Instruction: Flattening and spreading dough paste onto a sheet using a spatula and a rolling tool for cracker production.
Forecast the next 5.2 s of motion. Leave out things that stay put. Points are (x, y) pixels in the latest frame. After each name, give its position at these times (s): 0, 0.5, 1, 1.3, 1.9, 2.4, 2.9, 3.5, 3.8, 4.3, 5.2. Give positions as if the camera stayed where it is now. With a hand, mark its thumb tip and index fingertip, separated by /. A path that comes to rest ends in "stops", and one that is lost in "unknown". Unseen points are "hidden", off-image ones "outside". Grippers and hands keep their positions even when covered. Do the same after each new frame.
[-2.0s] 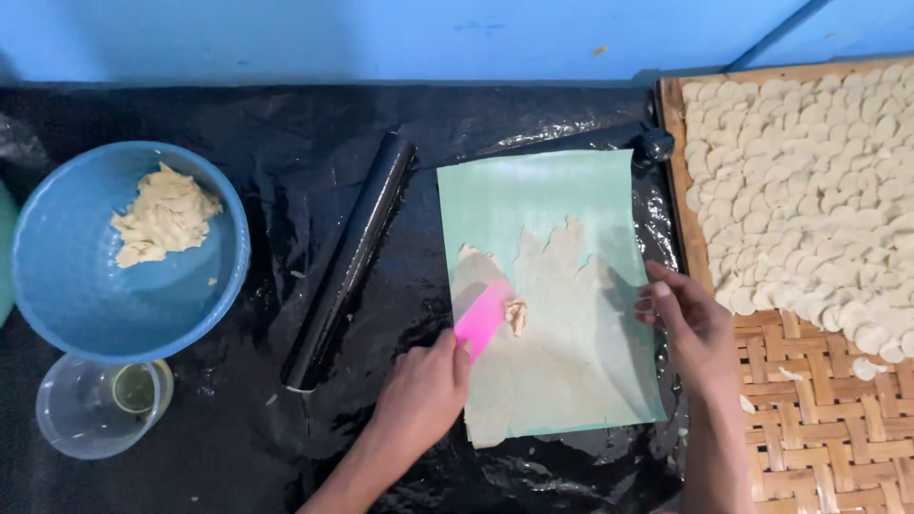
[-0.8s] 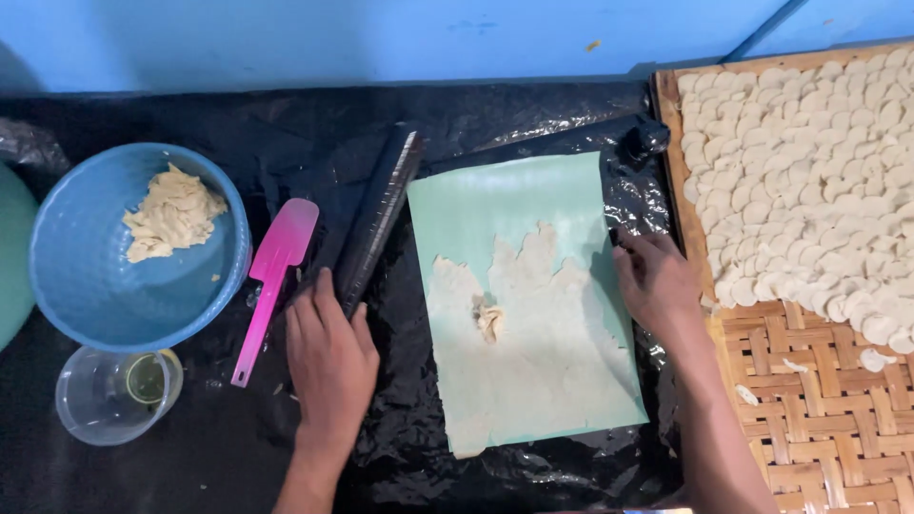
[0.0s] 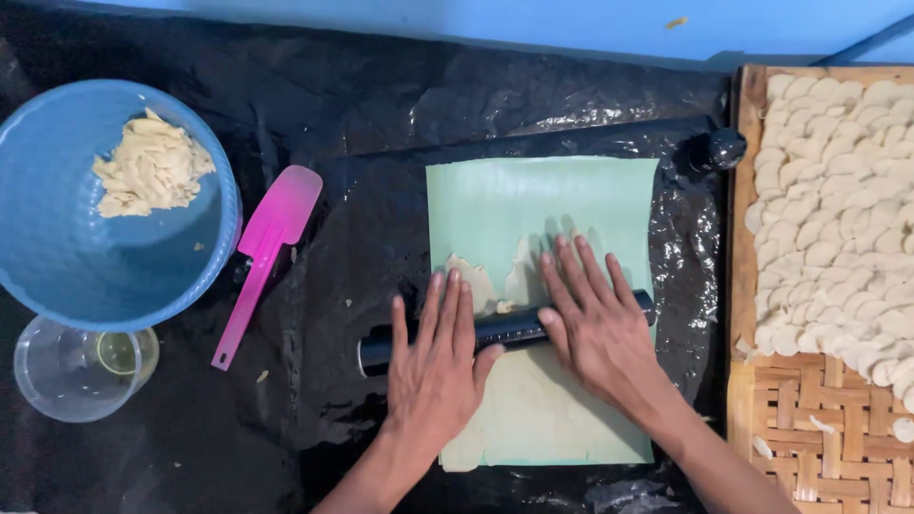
black rolling pin: (506, 331) (512, 313) (528, 344) (514, 363) (508, 357) (513, 344) (520, 337) (500, 307) (501, 296) (506, 339) (487, 228)
left hand: (498, 347)/(464, 285) (476, 258)/(440, 208) (496, 362)/(483, 314) (495, 393)/(476, 339) (498, 382)/(460, 323) (506, 346)/(465, 285) (483, 345)/(472, 302) (494, 318)/(452, 259) (494, 304)/(453, 248) (494, 375)/(463, 321) (468, 162)/(409, 101)
right hand: (545, 311)/(546, 252) (540, 198)/(554, 143) (566, 316)/(571, 267) (559, 368)/(570, 314) (543, 357)/(565, 298) (540, 329)/(571, 266) (554, 337)/(573, 288) (527, 308)/(552, 245) (525, 301)/(547, 239) (538, 369)/(554, 315) (492, 153)/(501, 105)

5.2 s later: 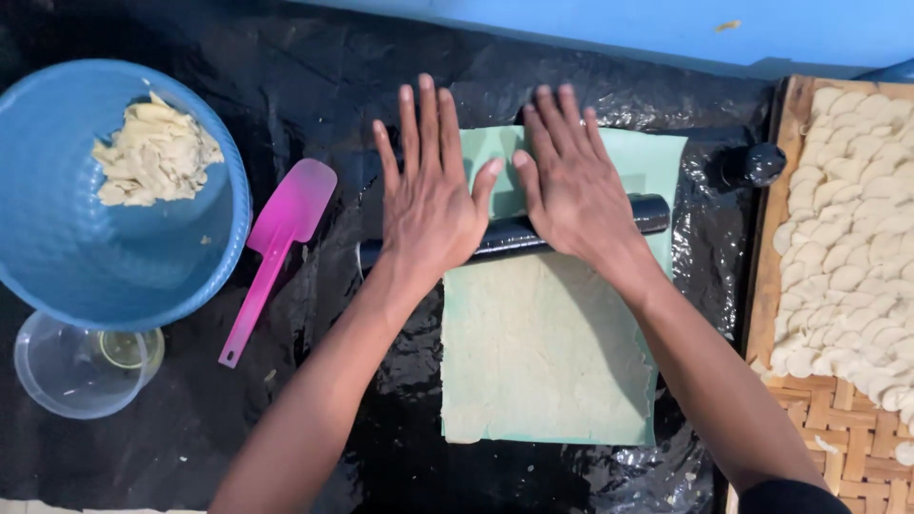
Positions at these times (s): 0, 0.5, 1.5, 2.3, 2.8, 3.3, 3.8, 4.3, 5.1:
black rolling pin: (513, 237) (528, 293) (530, 306) (521, 286) (527, 250) (543, 252) (535, 303) (525, 237) (552, 204)
left hand: (494, 163)/(437, 96) (527, 309)/(507, 274) (526, 293)/(493, 228) (521, 250)/(474, 186) (521, 176)/(496, 124) (491, 269)/(479, 219) (492, 335)/(481, 290) (497, 201)/(467, 141) (498, 235)/(503, 181)
right hand: (520, 156)/(533, 106) (546, 207)/(559, 156) (561, 274)/(586, 212) (545, 235)/(560, 174) (572, 115)/(601, 65) (657, 118)/(633, 105) (565, 318)/(579, 271) (552, 193)/(566, 135) (636, 126)/(626, 112)

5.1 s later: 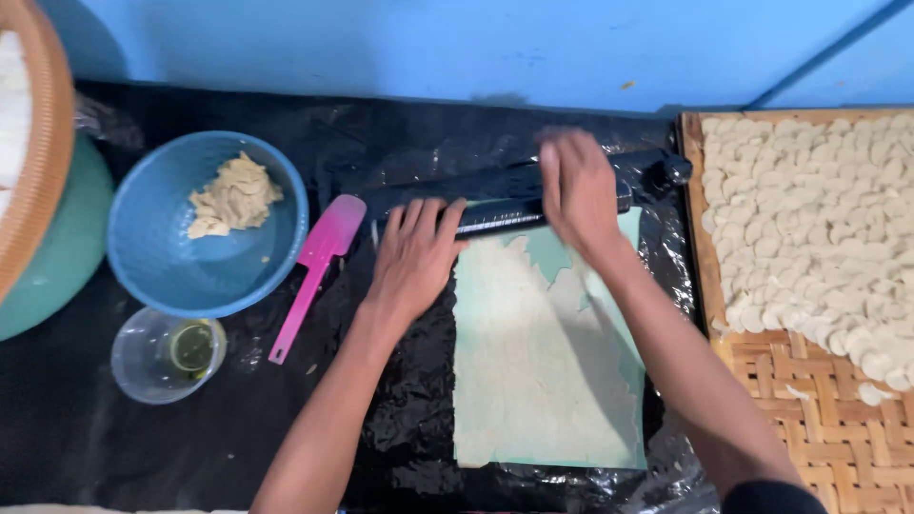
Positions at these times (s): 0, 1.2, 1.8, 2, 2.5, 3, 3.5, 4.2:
pink spatula: (318, 267) (318, 267) (318, 267) (318, 267) (318, 267) (318, 267) (299, 249) (336, 274)
black rolling pin: (503, 216) (506, 297) (502, 283) (502, 267) (499, 224) (491, 193) (502, 165) (504, 160)
left hand: (466, 247)/(464, 204) (496, 314)/(456, 264) (493, 297)/(452, 248) (495, 258)/(456, 210) (461, 201)/(453, 175) (441, 221)/(433, 181) (338, 271)/(297, 248) (326, 307)/(322, 291)
right hand: (549, 149)/(543, 143) (522, 296)/(534, 246) (511, 273)/(527, 222) (515, 236)/(528, 187) (535, 123)/(536, 112) (540, 184)/(553, 157) (533, 177)/(548, 148) (521, 183)/(547, 143)

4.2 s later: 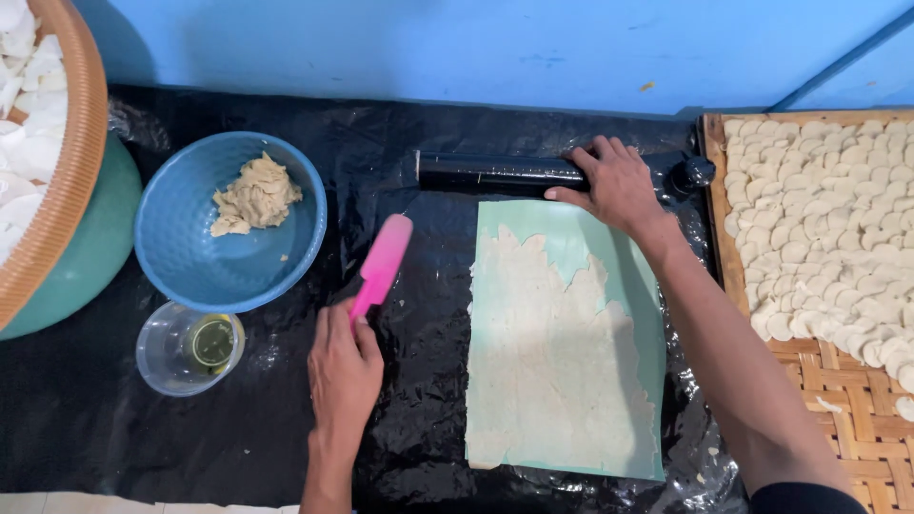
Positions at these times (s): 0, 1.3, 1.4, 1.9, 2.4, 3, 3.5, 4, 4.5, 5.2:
pink spatula: (371, 286) (214, 290) (195, 300) (196, 312) (211, 271) (234, 258) (270, 243) (261, 261) (462, 328) (540, 310)
black rolling pin: (531, 176) (452, 170) (448, 188) stops
small lump of dough: hidden hidden hidden hidden hidden hidden hidden (310, 225) (506, 291) (567, 282)
left hand: (359, 319)/(356, 304) (222, 326)/(210, 308) (206, 329)/(198, 312) (200, 339)/(200, 330) (205, 278)/(203, 282) (223, 267)/(226, 265) (259, 254)/(262, 254) (263, 255)/(246, 287) (465, 342)/(470, 346) (537, 328)/(542, 293)
right hand: (548, 199)/(573, 159) (470, 203)/(487, 151) (450, 210)/(457, 171) (339, 300)/(346, 248) (324, 242)/(337, 202) (325, 250)/(335, 235) (324, 248)/(335, 231) (335, 243)/(337, 223) (636, 216)/(632, 206) (676, 239)/(671, 231)

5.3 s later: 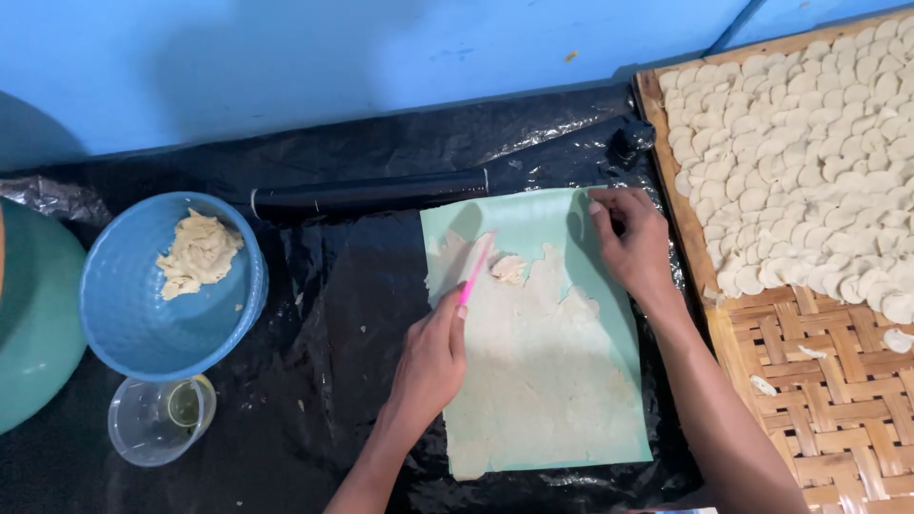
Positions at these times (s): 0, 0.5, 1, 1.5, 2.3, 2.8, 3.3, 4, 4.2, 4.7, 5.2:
pink spatula: (466, 290) (484, 315) (361, 328) (309, 370) stops
black rolling pin: (370, 193) (370, 193) (370, 193) (373, 193) (487, 294) (498, 315) (495, 301) (495, 298) (488, 275) (482, 244) (487, 242)
green sheet with flattened dough: (534, 333) (535, 333) (527, 346) (514, 350) stops
left hand: (464, 313)/(467, 286) (482, 344)/(475, 306) (380, 354)/(356, 319) (350, 353)/(315, 324) (479, 321)/(459, 278) (473, 356)/(460, 313) (484, 318)/(449, 274) (490, 313)/(449, 269) (474, 260)/(435, 218) (457, 193)/(409, 149) (468, 270)/(455, 226)
right hand: (595, 205)/(593, 195) (582, 216)/(595, 182) (567, 225)/(570, 192) (421, 207)/(416, 169) (532, 293)/(551, 262) (560, 333)/(554, 285) (530, 299)/(533, 246) (528, 296)/(535, 240) (509, 243)/(513, 190) (498, 152)/(503, 119) (514, 147)/(521, 146)

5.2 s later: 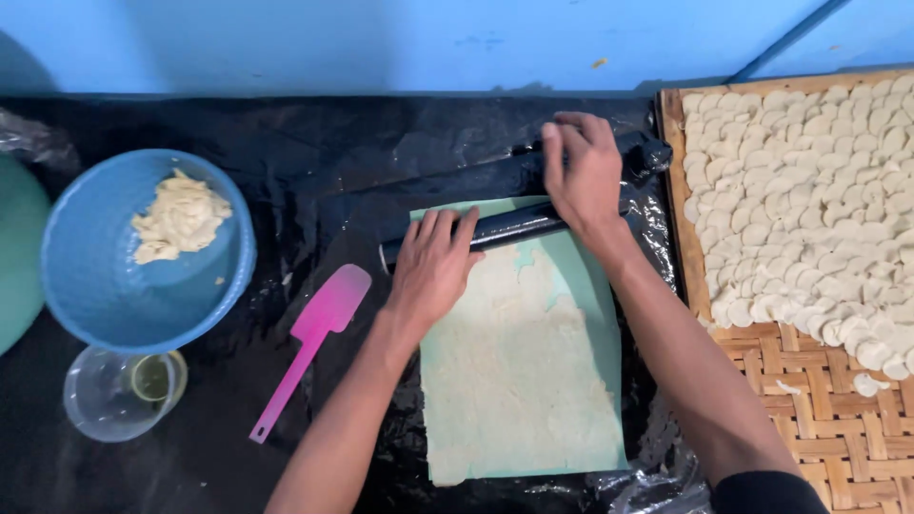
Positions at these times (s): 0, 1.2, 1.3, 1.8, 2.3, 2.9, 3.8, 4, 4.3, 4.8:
black rolling pin: (507, 228) (510, 316) (509, 310) (509, 261) (519, 272) (514, 240) (504, 208) (500, 192) (507, 177) (441, 175)
left hand: (481, 254)/(474, 207) (495, 351)/(471, 298) (498, 335)/(468, 282) (503, 244)/(461, 184) (491, 297)/(487, 248) (505, 231)/(475, 184) (492, 164)/(453, 121) (490, 157)/(465, 119) (482, 199)/(474, 156) (412, 205)/(397, 197)
right hand: (548, 132)/(553, 133) (530, 319)/(550, 264) (528, 316)/(549, 262) (524, 214)/(526, 190) (544, 261)/(552, 220) (524, 225)/(538, 173) (513, 158)/(519, 117) (511, 132)/(525, 88) (534, 92)/(541, 78) (572, 187)/(574, 169)

